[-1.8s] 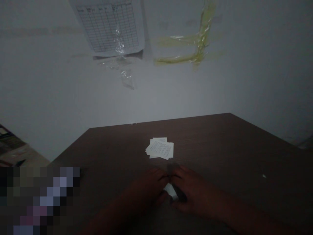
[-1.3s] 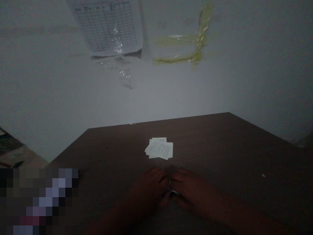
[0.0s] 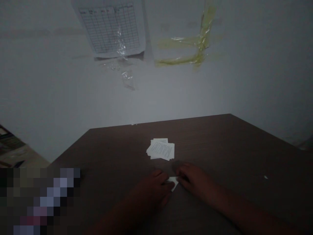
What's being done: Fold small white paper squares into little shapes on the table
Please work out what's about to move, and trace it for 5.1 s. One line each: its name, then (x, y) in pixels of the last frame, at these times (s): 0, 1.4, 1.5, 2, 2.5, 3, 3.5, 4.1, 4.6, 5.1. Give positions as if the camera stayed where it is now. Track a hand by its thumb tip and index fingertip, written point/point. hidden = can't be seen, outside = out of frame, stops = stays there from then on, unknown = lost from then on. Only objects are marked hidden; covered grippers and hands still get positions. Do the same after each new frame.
small folded white paper: (172, 182) (174, 182) (174, 182) (174, 182) (174, 182) (174, 182) (174, 182) (171, 181) (170, 179) (169, 175)
left hand: (166, 193)/(171, 189) (164, 189)/(175, 188) (164, 189)/(175, 189) (165, 189)/(176, 189) (165, 190)/(175, 189) (164, 191)/(176, 189) (165, 189)/(174, 189) (161, 186)/(174, 186) (160, 184)/(169, 182) (166, 179)/(169, 174)
right hand: (179, 181)/(176, 180) (181, 177)/(179, 180) (182, 177)/(180, 180) (181, 179)/(179, 180) (180, 181)/(180, 181) (182, 177)/(180, 180) (181, 177)/(180, 179) (176, 184)/(176, 188) (173, 184)/(173, 187) (168, 179)/(170, 180)

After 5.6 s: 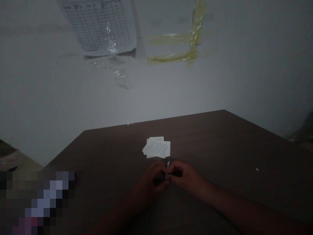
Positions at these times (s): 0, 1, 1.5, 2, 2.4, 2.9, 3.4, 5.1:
small folded white paper: (167, 172) (165, 177) (165, 177) (166, 178) (168, 172) (167, 178) (167, 180) (165, 180)
left hand: (165, 184)/(168, 176) (165, 187)/(162, 183) (166, 186)/(158, 179) unknown
right hand: (166, 179)/(169, 177) (164, 182)/(167, 179) (164, 182)/(167, 179) (164, 180)/(166, 177) (170, 179)/(168, 174) (168, 178)/(170, 177) (168, 177)/(171, 176) (168, 191)/(166, 193)

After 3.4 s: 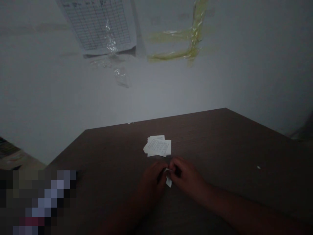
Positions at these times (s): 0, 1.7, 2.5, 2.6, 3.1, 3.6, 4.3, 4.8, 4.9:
left hand: (165, 174)/(171, 171) (162, 184)/(165, 189) (161, 187)/(167, 185) (159, 187)/(166, 182) (159, 187)/(166, 183) (160, 185)/(167, 177) (161, 182)/(167, 181) (160, 186)/(169, 183) (161, 192)/(170, 182)
right hand: (169, 175)/(172, 175) (169, 189)/(167, 190) (170, 187)/(168, 188) (174, 184)/(172, 184) (175, 187)/(170, 194) (175, 188)/(173, 194) (170, 184)/(169, 190) (170, 185)/(168, 186) (170, 187)/(167, 186)

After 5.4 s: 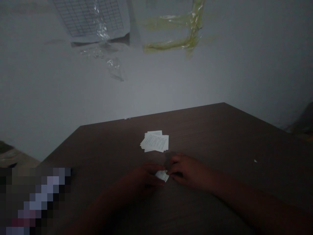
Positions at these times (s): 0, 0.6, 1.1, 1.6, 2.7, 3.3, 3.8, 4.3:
small folded white paper: (163, 175) (164, 174) (167, 176) (167, 175) (168, 175) (171, 176) stops
left hand: (155, 188)/(166, 190) (156, 186)/(161, 191) (160, 180)/(166, 178) (159, 179)/(163, 181) (163, 184)/(168, 181) (162, 183)/(165, 185) (164, 183)/(166, 183) (163, 182)/(168, 184)
right hand: (169, 177)/(167, 180) (169, 176)/(171, 181) (171, 176)/(170, 178) (168, 166)/(169, 169) (167, 175)/(168, 172) (176, 168)/(172, 169) (173, 177)/(170, 174) (176, 175)/(173, 175)

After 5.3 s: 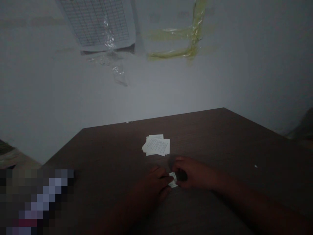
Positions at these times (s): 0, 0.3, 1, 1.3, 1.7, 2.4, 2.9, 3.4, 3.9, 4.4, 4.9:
small folded white paper: (173, 180) (173, 180) (172, 180) (169, 176) (170, 175) (169, 174) (168, 172) (169, 173) (168, 174) (166, 177) (165, 177)
left hand: (166, 188)/(174, 182) (165, 188)/(173, 182) (164, 185)/(172, 184) (157, 181)/(168, 180) (163, 182)/(168, 183) (160, 179)/(168, 179) (163, 181)/(168, 180) (160, 180)/(169, 179) (159, 180)/(168, 180) (154, 181)/(166, 181) (154, 184)/(166, 181)
right hand: (178, 186)/(175, 178) (179, 185)/(175, 178) (174, 174)/(173, 174) (174, 178)/(173, 178) (174, 175)/(172, 178) (173, 169)/(171, 171) (175, 174)/(173, 175) (173, 169)/(172, 171) (172, 172)/(171, 170) (171, 172)/(170, 174) (170, 181)/(166, 182)

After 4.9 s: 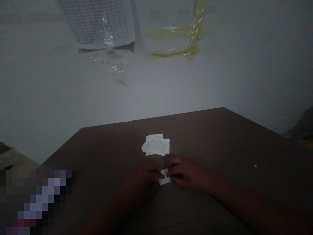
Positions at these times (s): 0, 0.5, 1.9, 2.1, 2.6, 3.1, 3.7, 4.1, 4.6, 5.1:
small folded white paper: (165, 177) (165, 177) (173, 186) (172, 186) (172, 185) (170, 184) (171, 184) (170, 185) (170, 185) (170, 180)
left hand: (154, 184)/(166, 181) (158, 182)/(164, 185) (160, 190)/(168, 169) (160, 190)/(167, 166) (161, 188)/(166, 174) (161, 186)/(166, 177) (161, 184)/(167, 172) (162, 184)/(167, 174) (161, 183)/(167, 176) (159, 180)/(165, 183)
right hand: (170, 180)/(166, 181) (168, 179)/(167, 182) (170, 177)/(169, 180) (170, 177)/(168, 179) (169, 177)/(167, 177) (169, 175)/(168, 176) (169, 174)/(166, 176) (169, 175)/(167, 177) (169, 175)/(168, 176) (170, 171)/(171, 174)

